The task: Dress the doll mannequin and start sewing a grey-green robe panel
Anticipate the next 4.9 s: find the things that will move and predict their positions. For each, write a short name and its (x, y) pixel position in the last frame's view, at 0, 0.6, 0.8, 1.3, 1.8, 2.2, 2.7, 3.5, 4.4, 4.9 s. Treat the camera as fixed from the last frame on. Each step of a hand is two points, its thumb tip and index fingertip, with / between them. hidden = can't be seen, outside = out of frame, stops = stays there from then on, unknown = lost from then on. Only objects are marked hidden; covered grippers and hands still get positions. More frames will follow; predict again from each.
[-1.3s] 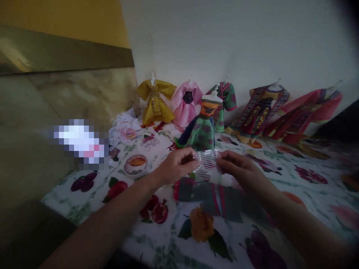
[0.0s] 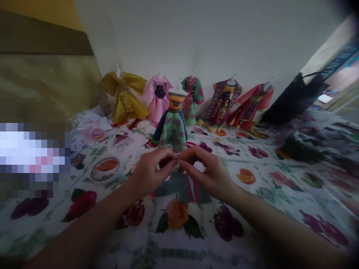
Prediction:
left hand: (177, 161)/(176, 163) (176, 165)/(175, 172) (177, 166)/(174, 174) (176, 167)/(175, 174) (175, 169)/(175, 173) stops
right hand: (182, 162)/(181, 161) (181, 165)/(184, 166) (181, 164)/(184, 166) (184, 166)/(184, 168) (185, 167)/(185, 170) stops

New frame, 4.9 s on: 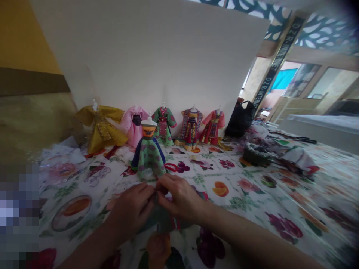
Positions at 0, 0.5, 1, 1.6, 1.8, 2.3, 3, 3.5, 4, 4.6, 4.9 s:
clear sheet of rhinestone stickers: hidden hidden hidden hidden hidden hidden hidden (145, 198) (152, 192) (152, 188) (141, 171)
left hand: (152, 198)/(154, 201) (153, 198)/(155, 199) (153, 197)/(155, 200) (152, 191)/(153, 198) (152, 193)/(154, 198) (152, 198)/(155, 199) (153, 195)/(154, 200) (149, 186)/(146, 196) (148, 183)/(147, 192) (144, 181)/(145, 188) (129, 169)/(130, 176)
right hand: (161, 195)/(161, 195) (161, 192)/(161, 195) (162, 192)/(162, 195) (158, 192)/(159, 192) (159, 192)/(160, 192) (162, 192)/(162, 195) (161, 192)/(159, 196) (160, 188)/(162, 189) (160, 181)/(162, 184) (161, 183)/(163, 185) (167, 176)/(169, 179)

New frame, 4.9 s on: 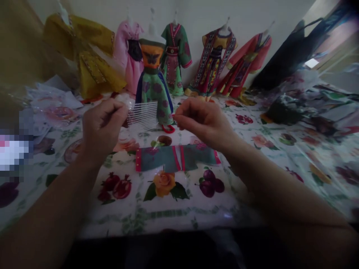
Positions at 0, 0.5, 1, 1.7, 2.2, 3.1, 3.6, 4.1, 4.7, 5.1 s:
clear sheet of rhinestone stickers: (141, 114) (138, 114) (141, 118) (143, 118) (142, 119) (145, 126) hidden hidden hidden hidden
left hand: (126, 110)/(128, 119) (122, 107)/(126, 116) (127, 108)/(132, 117) (130, 111)/(135, 118) (130, 111)/(134, 118) (138, 122)/(140, 131) (169, 156)/(168, 156) (172, 166)/(176, 158) stops
right hand: (175, 120)/(179, 123) (174, 152)/(164, 156) (198, 191)/(181, 188) (198, 210)/(177, 199) (189, 195)/(183, 193) (187, 180)/(189, 186) (105, 118)/(110, 121) (70, 104)/(72, 105) (92, 104)/(95, 106) (103, 111)/(105, 113)

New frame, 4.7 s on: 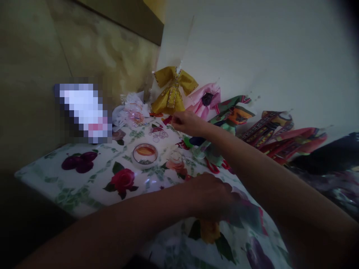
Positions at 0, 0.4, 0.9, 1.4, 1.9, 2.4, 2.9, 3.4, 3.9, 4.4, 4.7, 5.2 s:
clear sheet of rhinestone stickers: hidden hidden hidden hidden hidden hidden (225, 167) (226, 183) (223, 184) (221, 185) (219, 184) (224, 181)
left hand: (232, 212)/(236, 204) (232, 211)/(234, 204) (237, 214)/(236, 205) (234, 210)/(234, 206) (235, 209)/(236, 207) (234, 208)/(231, 201) (221, 162)/(218, 170) (226, 168)/(222, 174) (224, 171)/(223, 174) (224, 172)/(221, 175) (223, 172)/(220, 176) (222, 168)/(220, 171)
right hand: (174, 124)/(176, 126) (179, 132)/(179, 133) (190, 136)/(187, 135) (190, 137)/(187, 136) (190, 137)/(187, 135) (186, 134)/(185, 134) (238, 143)/(239, 145) (236, 171)/(232, 168) (232, 170)/(233, 172) (230, 171)/(229, 173) (230, 172)/(228, 174) (235, 169)/(235, 171)

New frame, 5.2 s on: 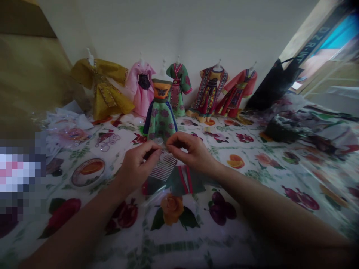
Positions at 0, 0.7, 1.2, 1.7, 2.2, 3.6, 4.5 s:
left hand: (160, 151)/(162, 155) (161, 154)/(163, 156) (162, 156)/(165, 158) (161, 156)/(164, 157) (152, 145)/(155, 149) (160, 152)/(161, 144) (166, 156)/(167, 156)
right hand: (168, 147)/(169, 149) (168, 152)/(170, 153) (169, 153)/(169, 156) (171, 154)/(169, 157) (172, 145)/(173, 150) (174, 144)/(176, 149) (168, 150)/(169, 157)

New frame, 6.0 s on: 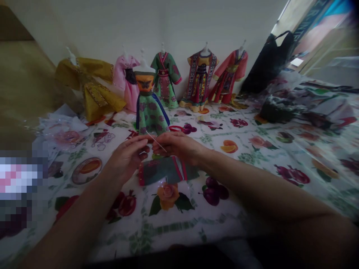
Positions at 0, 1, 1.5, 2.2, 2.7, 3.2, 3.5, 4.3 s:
thin rhinestone strip: (156, 142) (160, 143) (160, 162) (161, 161) (158, 154) (157, 151) (156, 149) (154, 140)
left hand: (149, 141)/(152, 138) (154, 143)/(156, 140) (157, 143)/(158, 160) (162, 160)/(160, 167) (160, 157)/(159, 157) (157, 154)/(157, 154) (154, 152)/(155, 154) (150, 140)/(153, 140)
right hand: (157, 138)/(154, 145) (163, 142)/(163, 147) (160, 156)/(162, 165) (163, 163)/(163, 168) (163, 157)/(165, 161) (161, 153)/(163, 156) (162, 150)/(163, 154) (159, 136)/(158, 141)

